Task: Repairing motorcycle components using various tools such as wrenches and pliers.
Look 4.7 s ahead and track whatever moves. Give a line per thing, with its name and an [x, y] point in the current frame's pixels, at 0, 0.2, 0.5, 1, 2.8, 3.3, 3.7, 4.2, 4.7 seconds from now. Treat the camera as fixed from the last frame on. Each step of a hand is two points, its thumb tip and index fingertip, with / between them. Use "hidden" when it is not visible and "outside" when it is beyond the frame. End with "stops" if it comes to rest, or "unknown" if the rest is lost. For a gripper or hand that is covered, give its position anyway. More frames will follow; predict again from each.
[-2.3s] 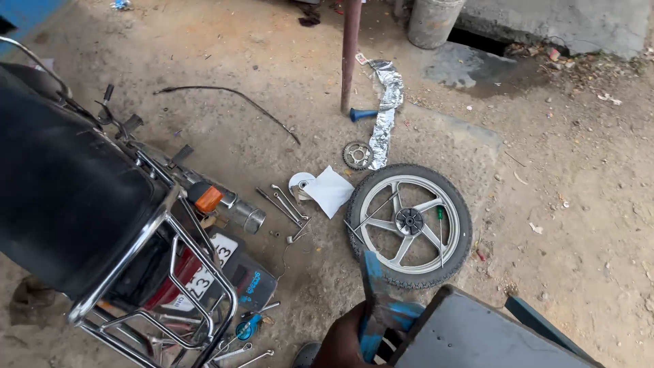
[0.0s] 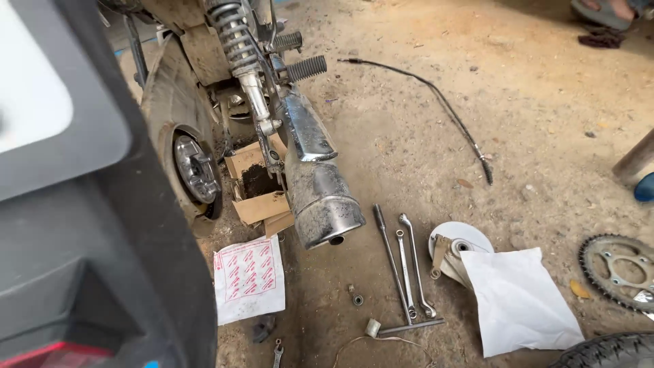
dirty olive-brown rag: hidden hidden outside outside hidden hidden hidden [304, 245] hidden

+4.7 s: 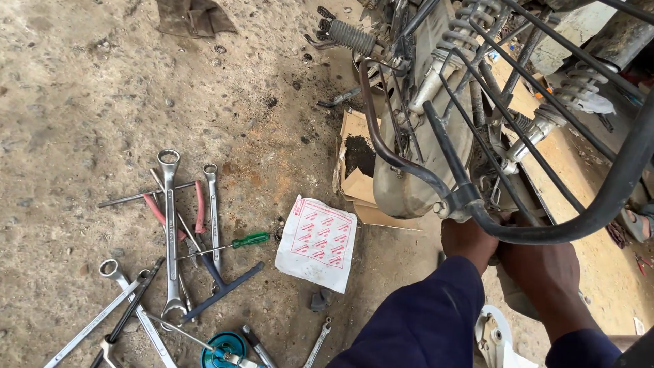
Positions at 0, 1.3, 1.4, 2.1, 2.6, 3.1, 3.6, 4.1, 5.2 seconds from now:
dirty olive-brown rag: hidden [454, 300] [441, 328] outside outside [348, 332] outside outside hidden
metal chain adjuster with threaded stud: hidden [483, 243] [481, 280] outside outside [383, 269] [443, 331] [431, 367] outside
small open-ended wrench: [318, 342] [318, 342] [318, 342] [318, 342] [318, 342] [318, 342] outside outside outside
left hand: [507, 216]/[489, 219] [460, 269]/[462, 264] [452, 298]/[453, 292] outside [386, 336]/[378, 353] [336, 256]/[340, 264] [409, 331]/[414, 313] outside/[373, 348] outside
right hand: [500, 233]/[512, 228] [490, 291]/[496, 289] [474, 303]/[468, 291] outside outside outside outside/[312, 360] outside outside

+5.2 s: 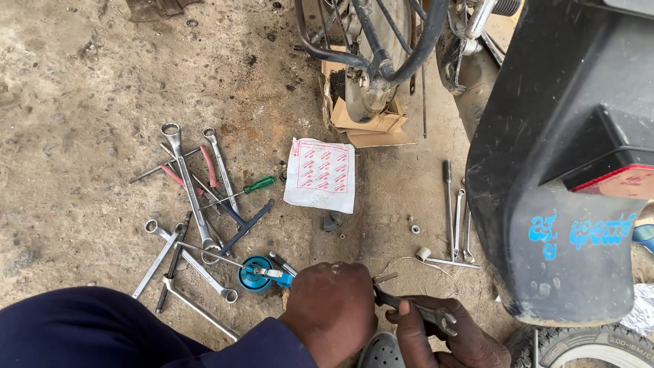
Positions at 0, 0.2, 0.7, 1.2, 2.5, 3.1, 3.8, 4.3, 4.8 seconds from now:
metal chain adjuster with threaded stud: [381, 279] [381, 278] [379, 273] hidden [382, 295] [399, 294] hidden hidden [394, 308]
small open-ended wrench: [414, 309] [415, 306] [405, 308] [397, 319] [386, 309] [406, 317] hidden hidden [422, 327]
left hand: [365, 315]/[352, 299] [362, 312]/[350, 298] [361, 310]/[348, 295] [364, 310]/[352, 306] [375, 311]/[356, 308] [400, 322]/[382, 322] unknown
right hand: [407, 302]/[413, 299] [405, 303]/[414, 297] [397, 304]/[408, 300] [395, 320]/[394, 292] [390, 323]/[399, 313] [432, 322]/[415, 330] [440, 258]/[422, 323] [368, 319]/[371, 319] [470, 295]/[419, 323]

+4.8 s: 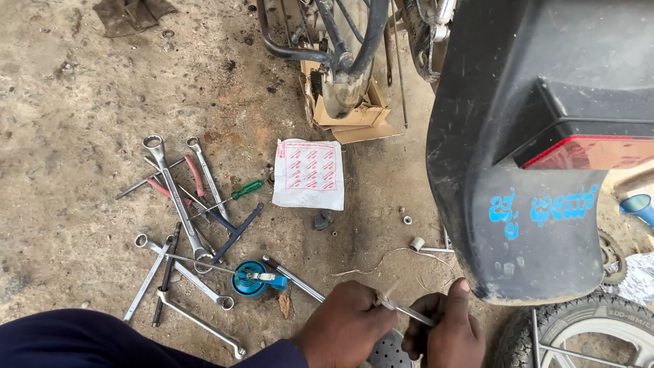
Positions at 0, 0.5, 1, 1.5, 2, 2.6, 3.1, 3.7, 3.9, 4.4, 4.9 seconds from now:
dirty olive-brown rag: hidden hidden hidden [359, 346] [346, 357] [392, 314] [378, 299] hidden hidden hidden hidden
metal chain adjuster with threaded stud: [384, 296] [411, 326] [441, 359] [370, 258] [381, 286] [399, 282] [387, 290] [370, 261] [370, 264] [370, 261] hidden
small open-ended wrench: [413, 314] [418, 321] [424, 327] [428, 256] [439, 270] [444, 264] [434, 270] [402, 273] [385, 279] [381, 278] [379, 280]
left hand: [391, 316]/[383, 325] [366, 331]/[356, 329] [420, 357]/[401, 360] [382, 273]/[363, 282] [391, 308]/[369, 296] [396, 279]/[382, 283] [396, 315]/[383, 288] [375, 272]/[352, 272] [368, 272]/[350, 266] [357, 277]/[350, 263] [356, 281]/[350, 260]
right hand: [461, 277]/[412, 309] [361, 297]/[360, 305] [433, 265]/[414, 295] [453, 258]/[436, 270] [410, 272]/[396, 269] [418, 271]/[409, 277] [409, 285]/[396, 284] [411, 280]/[407, 285] [396, 287]/[392, 288] [391, 287]/[389, 286] [384, 293]/[382, 286]

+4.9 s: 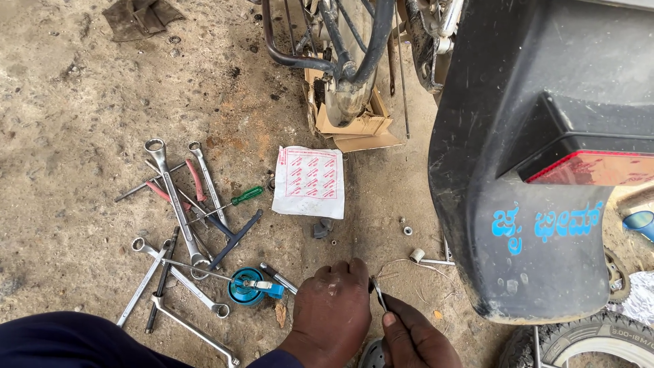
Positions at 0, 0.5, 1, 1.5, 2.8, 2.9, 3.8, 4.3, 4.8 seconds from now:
metal chain adjuster with threaded stud: hidden hidden hidden hidden hidden hidden hidden [352, 347] [257, 240]
small open-ended wrench: [380, 297] [381, 302] outside [377, 315] [429, 344] [421, 341] [357, 312] [360, 289] [300, 247]
left hand: [356, 299]/[351, 277] [364, 298]/[358, 288] outside [365, 318]/[349, 316] [399, 360]/[386, 354] [389, 355]/[376, 352] [333, 311]/[319, 309] outside/[308, 344] [277, 278]/[250, 269]
right hand: [385, 311]/[383, 304] [388, 312]/[387, 300] [461, 288]/[425, 315] [394, 301]/[394, 278] [450, 264]/[424, 280] [436, 267]/[414, 276] [369, 287]/[364, 253] [364, 200]/[337, 224] [335, 218]/[308, 223]

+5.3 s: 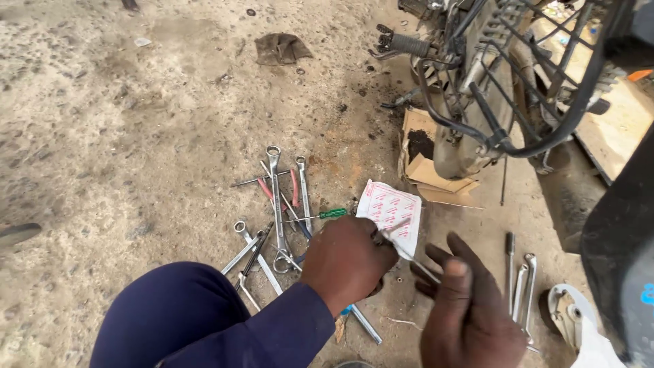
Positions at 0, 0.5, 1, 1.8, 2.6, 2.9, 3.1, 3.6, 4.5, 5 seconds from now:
dirty olive-brown rag: hidden hidden hidden [357, 262] hidden hidden hidden [393, 296] hidden hidden
metal chain adjuster with threaded stud: [391, 229] [388, 250] [388, 260] [375, 209] [387, 264] [391, 285] [394, 289] [394, 296] [410, 287] [419, 287]
small open-ended wrench: [419, 266] [403, 254] [418, 250] [398, 244] [405, 293] [402, 281] [410, 286] [408, 275] [440, 327] [451, 334]
left hand: [390, 254]/[371, 257] [394, 267]/[380, 269] [388, 274]/[371, 266] [372, 237]/[354, 238] [365, 292]/[364, 286] [381, 305]/[368, 286] [384, 303]/[378, 276] [388, 315]/[385, 275] [399, 309]/[394, 280] [432, 311]/[410, 306]
right hand: [454, 258]/[444, 242] [422, 242]/[422, 218] [430, 197]/[419, 188] [428, 245]/[420, 230] [404, 204]/[396, 190] [415, 271]/[420, 276] [404, 279]/[402, 307] [413, 281]/[407, 312] [433, 257]/[424, 313] [458, 247]/[430, 312]

